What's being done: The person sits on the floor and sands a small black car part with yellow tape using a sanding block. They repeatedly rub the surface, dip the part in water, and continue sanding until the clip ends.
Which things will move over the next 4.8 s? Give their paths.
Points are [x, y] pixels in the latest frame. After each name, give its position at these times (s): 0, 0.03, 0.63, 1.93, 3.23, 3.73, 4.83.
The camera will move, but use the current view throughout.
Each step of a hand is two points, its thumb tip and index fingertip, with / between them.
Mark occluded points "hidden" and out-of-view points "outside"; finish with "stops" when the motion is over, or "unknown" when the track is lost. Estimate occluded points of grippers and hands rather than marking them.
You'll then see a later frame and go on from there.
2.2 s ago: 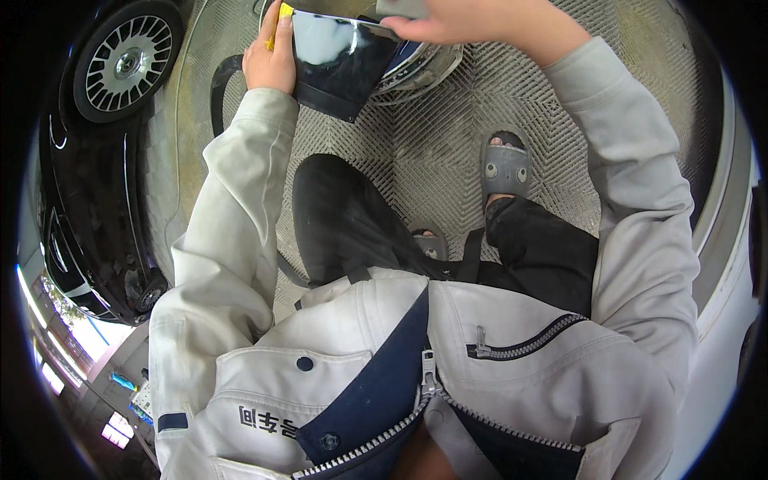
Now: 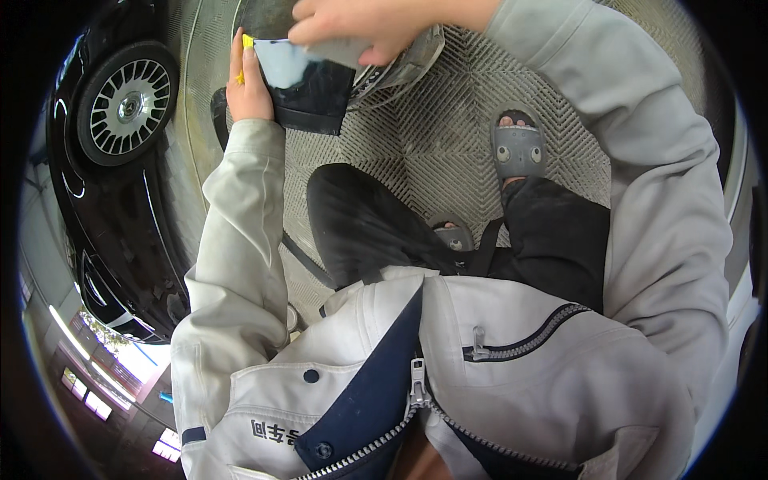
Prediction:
gray sanding block: [340, 50] [341, 49] [312, 70] [285, 76] [327, 44] [304, 89] [329, 34]
right hand: [360, 51]/[326, 41] [360, 45]/[318, 36] [347, 77]/[344, 64] [311, 91]/[311, 79] [344, 73]/[345, 65] [338, 97]/[336, 88] [365, 44]/[368, 33]

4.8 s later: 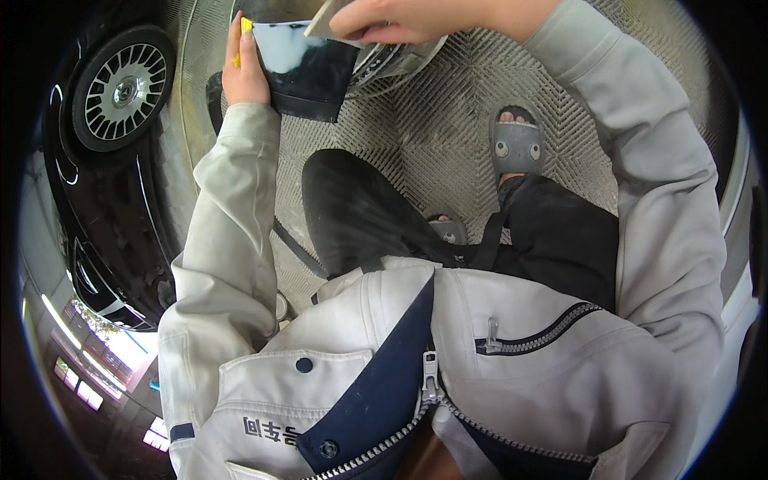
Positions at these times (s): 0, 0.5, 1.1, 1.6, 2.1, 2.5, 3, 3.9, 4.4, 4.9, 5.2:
gray sanding block: [334, 19] [331, 30] [317, 43] [330, 38] [320, 53] [319, 50] [326, 40] [315, 53] [328, 42] [321, 53] [317, 59]
right hand: [369, 32]/[373, 20] [368, 51]/[372, 37] [359, 57]/[358, 48] [365, 54]/[366, 42] [367, 57]/[369, 46] [366, 55]/[367, 43] [364, 51]/[366, 38] [360, 61]/[360, 51] [361, 50]/[370, 40] [370, 56]/[367, 45] [365, 61]/[362, 48]

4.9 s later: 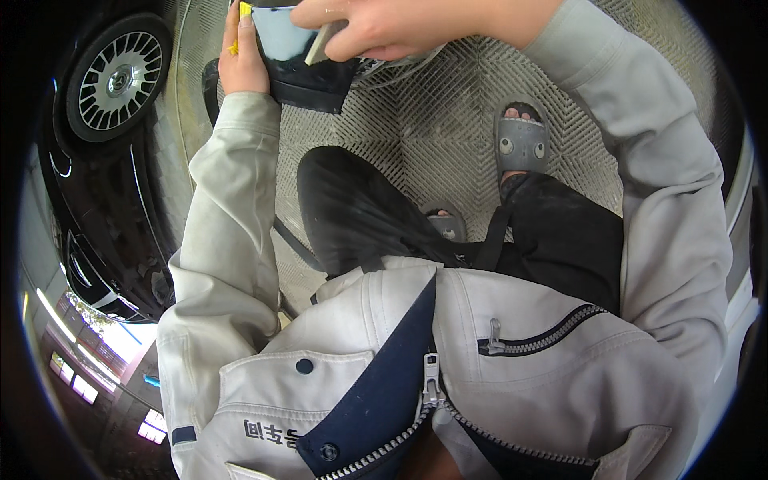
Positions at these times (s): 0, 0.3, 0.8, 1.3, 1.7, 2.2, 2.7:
gray sanding block: [325, 40] [321, 46] [332, 27] [335, 22] [330, 24] [325, 40] [332, 27]

